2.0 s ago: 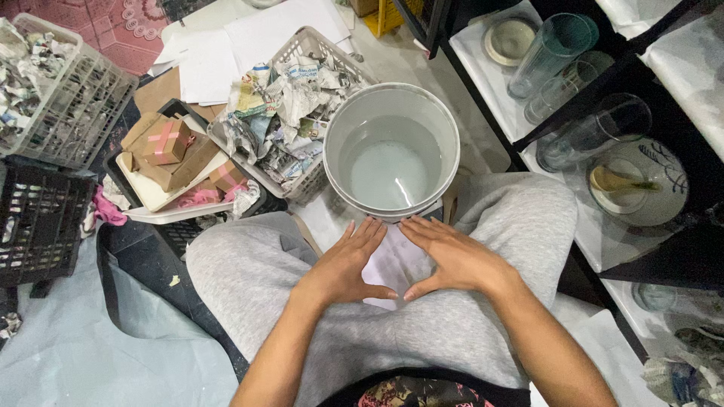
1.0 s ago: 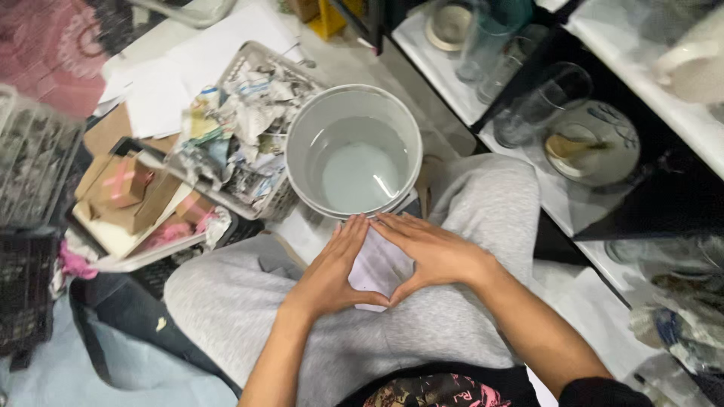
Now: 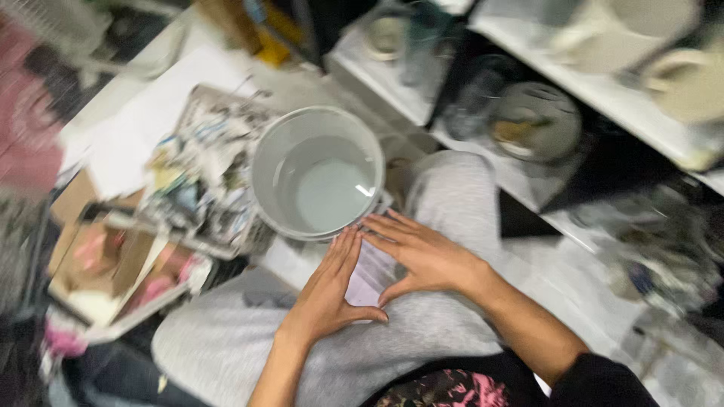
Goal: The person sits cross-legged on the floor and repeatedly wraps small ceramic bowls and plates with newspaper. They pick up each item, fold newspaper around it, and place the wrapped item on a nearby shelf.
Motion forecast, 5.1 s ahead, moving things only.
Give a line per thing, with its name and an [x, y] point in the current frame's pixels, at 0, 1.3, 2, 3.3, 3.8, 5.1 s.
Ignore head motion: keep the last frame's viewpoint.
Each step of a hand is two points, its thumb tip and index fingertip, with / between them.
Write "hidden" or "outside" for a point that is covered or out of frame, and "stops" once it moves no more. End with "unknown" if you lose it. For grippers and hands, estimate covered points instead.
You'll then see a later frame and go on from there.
small newspaper piece with blue patch: hidden [701, 287] [706, 276] [252, 278] [295, 259] [307, 241]
left hand: [385, 325]/[356, 231] [552, 339]/[563, 301] [548, 333]/[560, 303] [252, 257]/[262, 239] [337, 257]/[333, 246] [326, 238]/[348, 246]
right hand: [385, 309]/[360, 229] [666, 289]/outside [709, 292]/outside [291, 295]/[268, 295] [304, 280]/[290, 256] [311, 242]/[297, 235]

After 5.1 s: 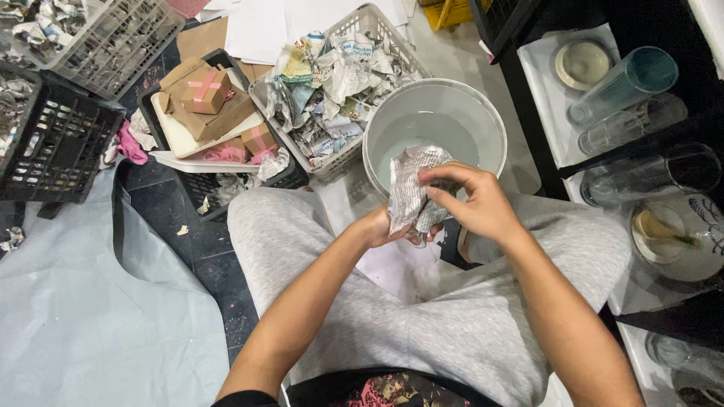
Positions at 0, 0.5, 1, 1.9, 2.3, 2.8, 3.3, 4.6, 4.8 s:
small clear glass: [420, 235] [413, 226] [413, 225] [410, 222] [420, 222] [391, 178] [382, 168] [372, 165] [376, 164]
small newspaper piece with blue patch: [415, 189] [424, 180] [439, 167] [448, 154] [466, 120] [431, 152] [417, 147] [428, 164] [430, 163]
left hand: [426, 198]/[438, 217] [413, 178]/[433, 202] [404, 160]/[444, 193] [413, 169]/[441, 189] [437, 193]/[439, 203] [407, 169]/[408, 162] [398, 180]/[394, 156] [403, 176]/[400, 166] [404, 174]/[400, 175]
right hand: [431, 192]/[422, 178] [431, 207]/[432, 174] [446, 192]/[448, 174] [460, 172]/[460, 162] [496, 142]/[501, 136] [448, 171]/[457, 157] [443, 175]/[451, 142] [439, 184]/[442, 157] [447, 170]/[446, 165]

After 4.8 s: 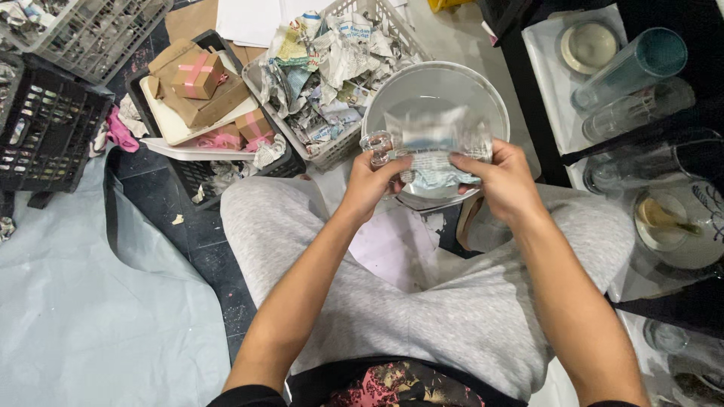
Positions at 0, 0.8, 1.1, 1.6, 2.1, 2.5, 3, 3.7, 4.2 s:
small clear glass: [380, 149] [368, 172] [375, 178] [388, 165] [494, 228] [657, 255] [661, 261] [663, 272] hidden
small newspaper piece with blue patch: [436, 149] [376, 107] [317, 85] [323, 101] stops
left hand: [409, 161]/[405, 161] [384, 174]/[383, 175] [375, 167]/[381, 171] [379, 150]/[396, 158] [481, 212]/[496, 222] [591, 244]/[608, 270] [605, 279]/[612, 287] [643, 299]/[633, 281] [641, 310]/[634, 285]
right hand: [455, 157]/[454, 151] [396, 115]/[388, 106] [342, 104]/[327, 94] [381, 103]/[375, 92] [494, 245]/[499, 207] [654, 273]/[696, 259] [655, 263]/[677, 268] [622, 256]/[639, 266] [667, 265]/[675, 262]

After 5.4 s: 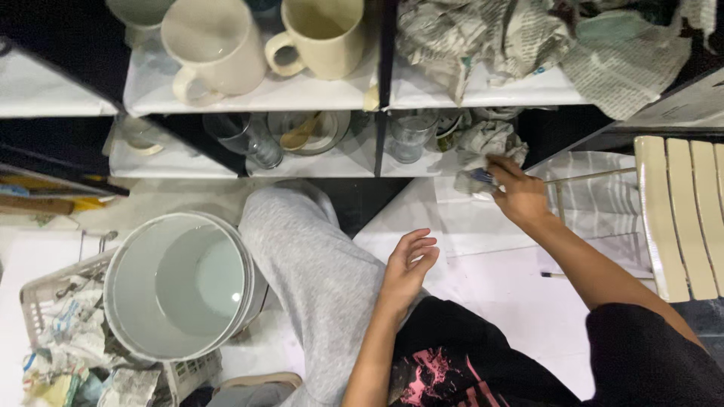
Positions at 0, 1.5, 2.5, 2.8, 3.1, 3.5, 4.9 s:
large crumpled newspaper sheet: [489, 155] [149, 394] [176, 386] [193, 374] [196, 361] [173, 376] [162, 380]
left hand: [436, 253]/[429, 234] outside/[160, 378] outside/[154, 372] outside/[164, 363] [153, 397]/[177, 358] outside/[155, 366] outside/[158, 358]
right hand: [496, 193]/[491, 171] outside [138, 397]/[136, 390] [131, 353]/[133, 352] [115, 335]/[122, 331] [106, 370]/[99, 345] [147, 395]/[66, 385]

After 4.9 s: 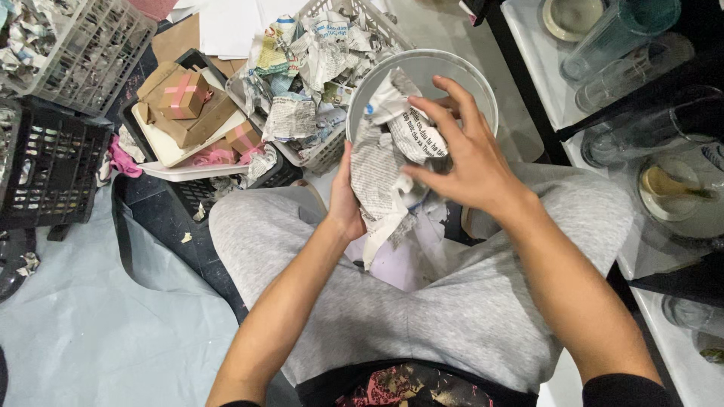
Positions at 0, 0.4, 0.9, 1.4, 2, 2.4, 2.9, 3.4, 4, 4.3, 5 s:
blue and white ceramic bowl: hidden [418, 192] [403, 171] [391, 148] [392, 172] [387, 172] [402, 181] [427, 147] [506, 49] outside outside
large crumpled newspaper sheet: [390, 164] [395, 159] [382, 142] [372, 125] [387, 119] [385, 119] [396, 131] [385, 156] [383, 155] [402, 159] [413, 170]
left hand: [346, 143]/[395, 146] [343, 146]/[385, 146] [335, 149]/[375, 146] [334, 154]/[366, 143] [362, 177]/[400, 183] [354, 175]/[390, 172] [347, 158]/[384, 154] [340, 157]/[373, 146] [366, 157]/[385, 151] [381, 165]/[400, 158] [381, 155]/[406, 160]
right hand: [406, 172]/[411, 102] [444, 114]/[446, 93] [441, 103]/[462, 85] [366, 196]/[369, 172] [357, 298]/[321, 252] [364, 214]/[352, 200] [422, 166]/[420, 141] [443, 138]/[438, 127] [545, 53]/[526, 57] outside outside

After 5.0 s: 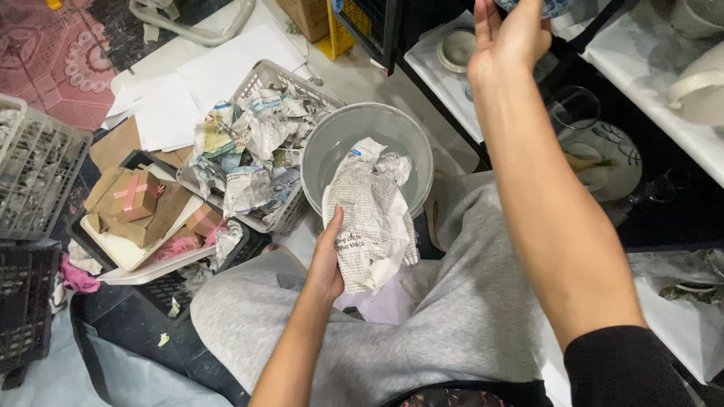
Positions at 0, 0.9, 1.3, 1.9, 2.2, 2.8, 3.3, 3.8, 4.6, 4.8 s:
large crumpled newspaper sheet: [370, 215] [366, 219] [361, 211] [347, 216] [340, 212] [361, 193] [353, 192] [362, 207] [364, 209] [373, 239]
left hand: [337, 209]/[362, 207] [317, 206]/[353, 200] [321, 205]/[341, 194] [332, 241]/[330, 211] [332, 248]/[330, 213] [324, 221]/[322, 225] [317, 212]/[324, 203] [302, 204]/[309, 188] [347, 226]/[335, 215] [349, 228]/[349, 220]
right hand: outside outside outside [372, 195]/[365, 174] [377, 195]/[369, 181] [399, 163]/[399, 149] [390, 193]/[388, 157] [377, 207]/[372, 158] [386, 238]/[363, 183] [389, 232]/[377, 196]

